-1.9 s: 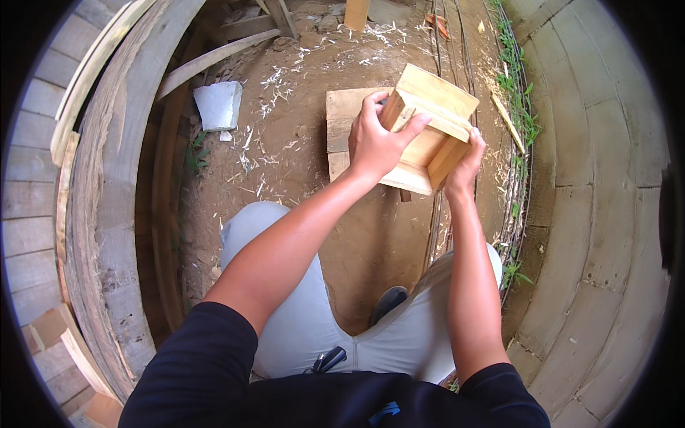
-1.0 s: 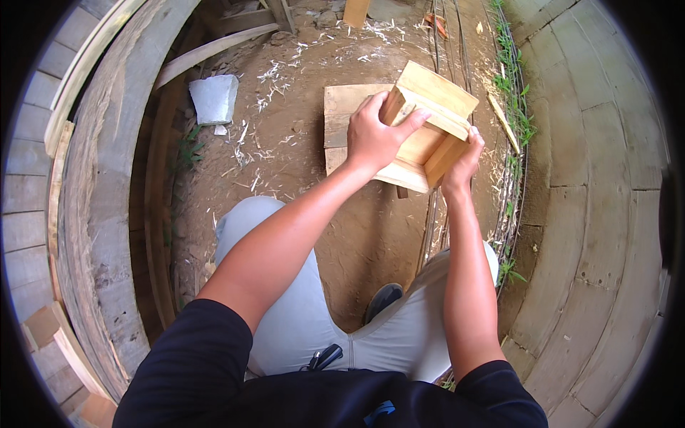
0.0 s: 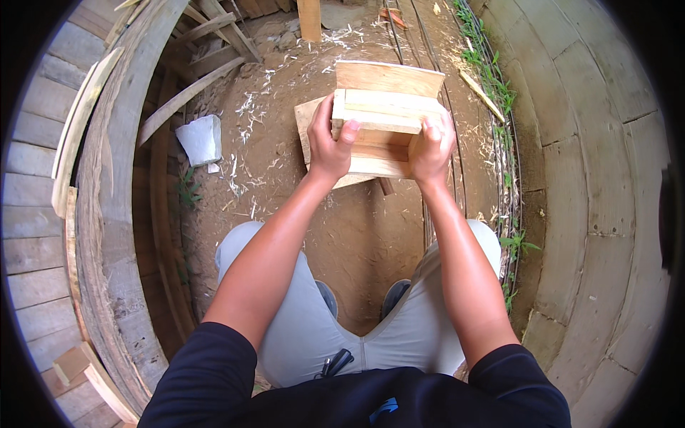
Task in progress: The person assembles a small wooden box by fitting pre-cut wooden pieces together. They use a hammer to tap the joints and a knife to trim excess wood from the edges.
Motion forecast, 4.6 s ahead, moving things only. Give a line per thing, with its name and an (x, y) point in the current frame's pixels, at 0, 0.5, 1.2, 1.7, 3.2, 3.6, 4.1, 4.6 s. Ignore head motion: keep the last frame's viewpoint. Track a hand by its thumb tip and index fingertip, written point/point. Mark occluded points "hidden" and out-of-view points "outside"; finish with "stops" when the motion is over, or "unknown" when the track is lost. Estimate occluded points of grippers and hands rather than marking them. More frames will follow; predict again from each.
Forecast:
small wooden box frame: (385, 120) (362, 122) (360, 127) (356, 117) (355, 121) (363, 129) stops
thin rectangular wooden panel: (381, 140) (362, 136) (357, 133) (353, 131) (355, 135) (363, 143) stops
left hand: (359, 117)/(342, 94) (314, 97)/(332, 94) (315, 95)/(346, 111) (299, 87)/(330, 96) (318, 90)/(322, 102) (333, 96)/(334, 118) (330, 97)/(333, 118) (331, 99)/(334, 124)
right hand: (424, 116)/(423, 101) (386, 118)/(405, 95) (417, 104)/(391, 99) (406, 116)/(391, 90) (389, 108)/(392, 101) (392, 109)/(398, 107) (390, 110)/(396, 108) (391, 113)/(400, 116)

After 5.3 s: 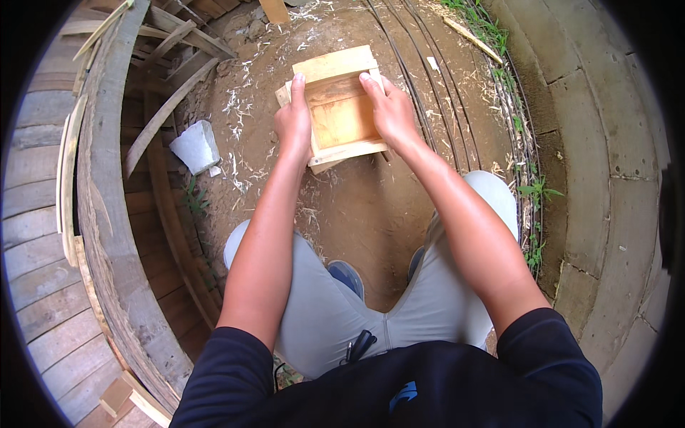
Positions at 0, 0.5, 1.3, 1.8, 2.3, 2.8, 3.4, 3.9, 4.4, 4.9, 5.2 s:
small wooden box frame: (340, 107) (341, 102) (345, 105) (354, 128) (357, 129) (360, 118) (351, 100) (350, 90) (351, 89) stops
thin rectangular wooden panel: (344, 120) (344, 115) (347, 119) (355, 135) (358, 131) (363, 133) (357, 111) (355, 104) stops
left hand: (298, 78)/(313, 102) (299, 72)/(314, 97) (303, 70)/(318, 98) (317, 89)/(330, 104) (319, 94)/(332, 108) (322, 85)/(324, 112) (312, 79)/(312, 87) (311, 82)/(307, 83) (310, 81)/(305, 81) (311, 82)/(304, 78) (312, 88)/(306, 76)
right hand: (364, 78)/(369, 75) (367, 74)/(371, 70) (373, 72)/(371, 75) (371, 87)/(381, 99) (372, 87)/(384, 97) (380, 80)/(383, 93) (386, 61)/(385, 67) (387, 64)/(389, 55) (389, 65)/(396, 50) (392, 65)/(395, 50) (390, 73)/(397, 52)

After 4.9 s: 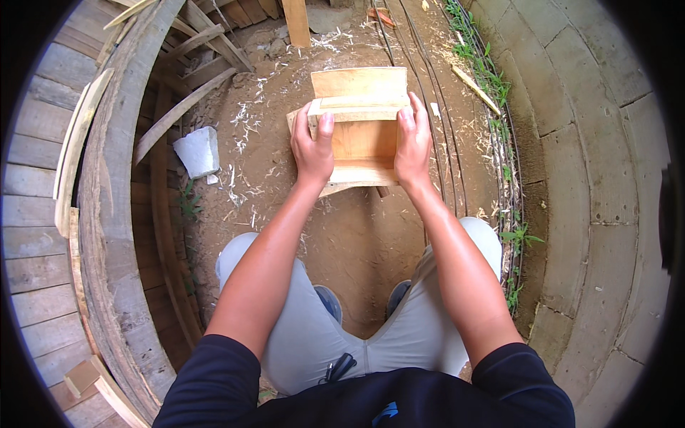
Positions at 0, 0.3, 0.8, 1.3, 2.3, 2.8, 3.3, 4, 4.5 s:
small wooden box frame: (362, 125) (363, 121) (361, 120) (362, 142) (356, 160) (357, 160) (358, 155) (353, 132) (356, 127)
thin rectangular wooden panel: (364, 140) (366, 139) (364, 139) (363, 155) (357, 169) (358, 169) (360, 166) (355, 141) (357, 137)
left hand: (329, 113)/(321, 107) (330, 119)/(324, 106) (328, 123)/(319, 106) (334, 109)/(331, 128) (331, 117)/(335, 131) (332, 118)/(334, 132) (330, 115)/(331, 130) (313, 107)/(317, 108) (320, 106)/(323, 106)
right hand: (403, 110)/(407, 95) (400, 117)/(409, 98) (398, 122)/(409, 97) (397, 113)/(396, 116) (381, 117)/(386, 129) (382, 118)/(385, 134) (383, 115)/(390, 130) (382, 110)/(388, 106) (389, 112)/(395, 101)

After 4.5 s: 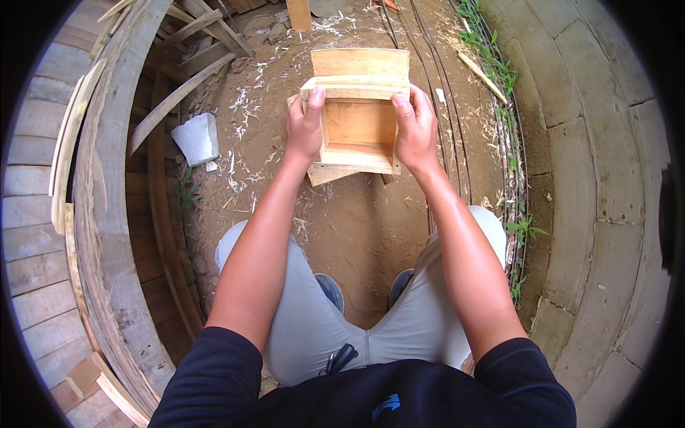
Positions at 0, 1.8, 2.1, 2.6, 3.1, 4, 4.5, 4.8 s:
small wooden box frame: (358, 111) (327, 360) (104, 334) (117, 337) (113, 337) (105, 360) (124, 381) (110, 372)
thin rectangular wooden panel: (359, 122) (331, 392) (106, 358) (120, 356) (117, 354) (104, 360) stops
left hand: (320, 89)/(323, 90) (255, 337)/(269, 311) (58, 308)/(91, 310) (86, 308)/(115, 316) (86, 310)/(104, 310) (78, 343)/(104, 328) (98, 383)/(116, 342) (102, 375)/(109, 342)
right hand: (393, 96)/(399, 85) (421, 332)/(408, 299) (117, 298)/(139, 300) (113, 315)/(138, 313) (113, 317)/(141, 314) (101, 349)/(114, 321) (123, 384)/(144, 323) (83, 126)/(130, 113)

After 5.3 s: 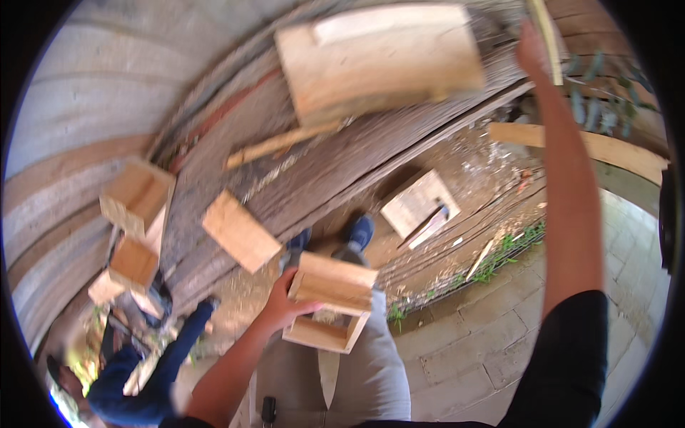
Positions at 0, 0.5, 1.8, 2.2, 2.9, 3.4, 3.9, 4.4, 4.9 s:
small wooden box frame: (330, 303) (327, 289) (241, 328) (268, 255) (277, 219) (290, 212) (287, 208) (287, 200) (283, 198)
curved knife with wooden handle: (522, 42) (525, 61) (328, 261) (354, 277) (357, 261) (352, 253) (344, 249) (346, 251) (347, 254)
left hand: (326, 298)/(317, 265) (313, 289)/(303, 257) (223, 323)/(216, 289) (281, 256)/(273, 197) (309, 216)/(304, 156) (309, 214)/(318, 164) (306, 211)/(317, 165) (308, 198)/(316, 151) (312, 203)/(312, 153)
right hand: (551, 51)/(549, 35) (517, 74)/(524, 77) (299, 258)/(306, 262) (326, 269)/(345, 256) (299, 256)/(322, 256) (286, 255)/(309, 257) (280, 249)/(302, 249) (285, 238)/(304, 245) (288, 239)/(302, 245)

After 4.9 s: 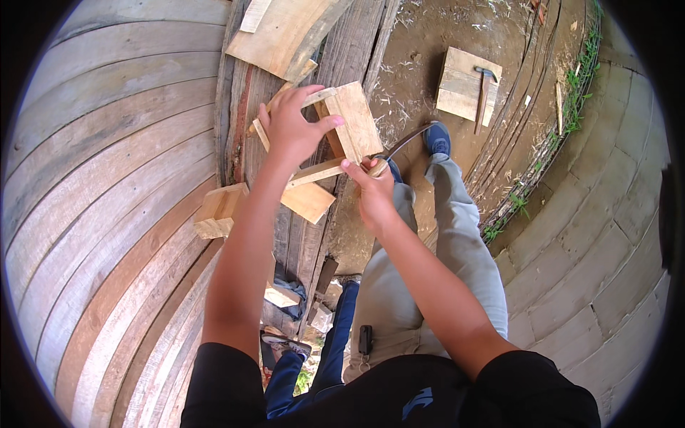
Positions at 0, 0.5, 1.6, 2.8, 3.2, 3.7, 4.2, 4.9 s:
small wooden box frame: (321, 134) (323, 134) (484, 157) (471, 159) (452, 152) (465, 149) (473, 142) (490, 137)
curved knife with wooden handle: (398, 146) (398, 142) (526, 185) (514, 185) (508, 179) (501, 152) (509, 148) (523, 151)
left hand: (343, 122)/(318, 90) (339, 119)/(319, 87) (508, 157)/(487, 149) (495, 163)/(478, 146) (476, 166)/(463, 142) (489, 174)/(482, 149) (498, 167)/(492, 143) (510, 170)/(502, 140)
right hand: (345, 162)/(364, 163) (344, 159)/(366, 156) (493, 190)/(504, 187) (485, 192)/(494, 192) (503, 189)/(497, 197) (506, 175)/(504, 176) (515, 172)/(513, 176) (529, 179)/(528, 183)

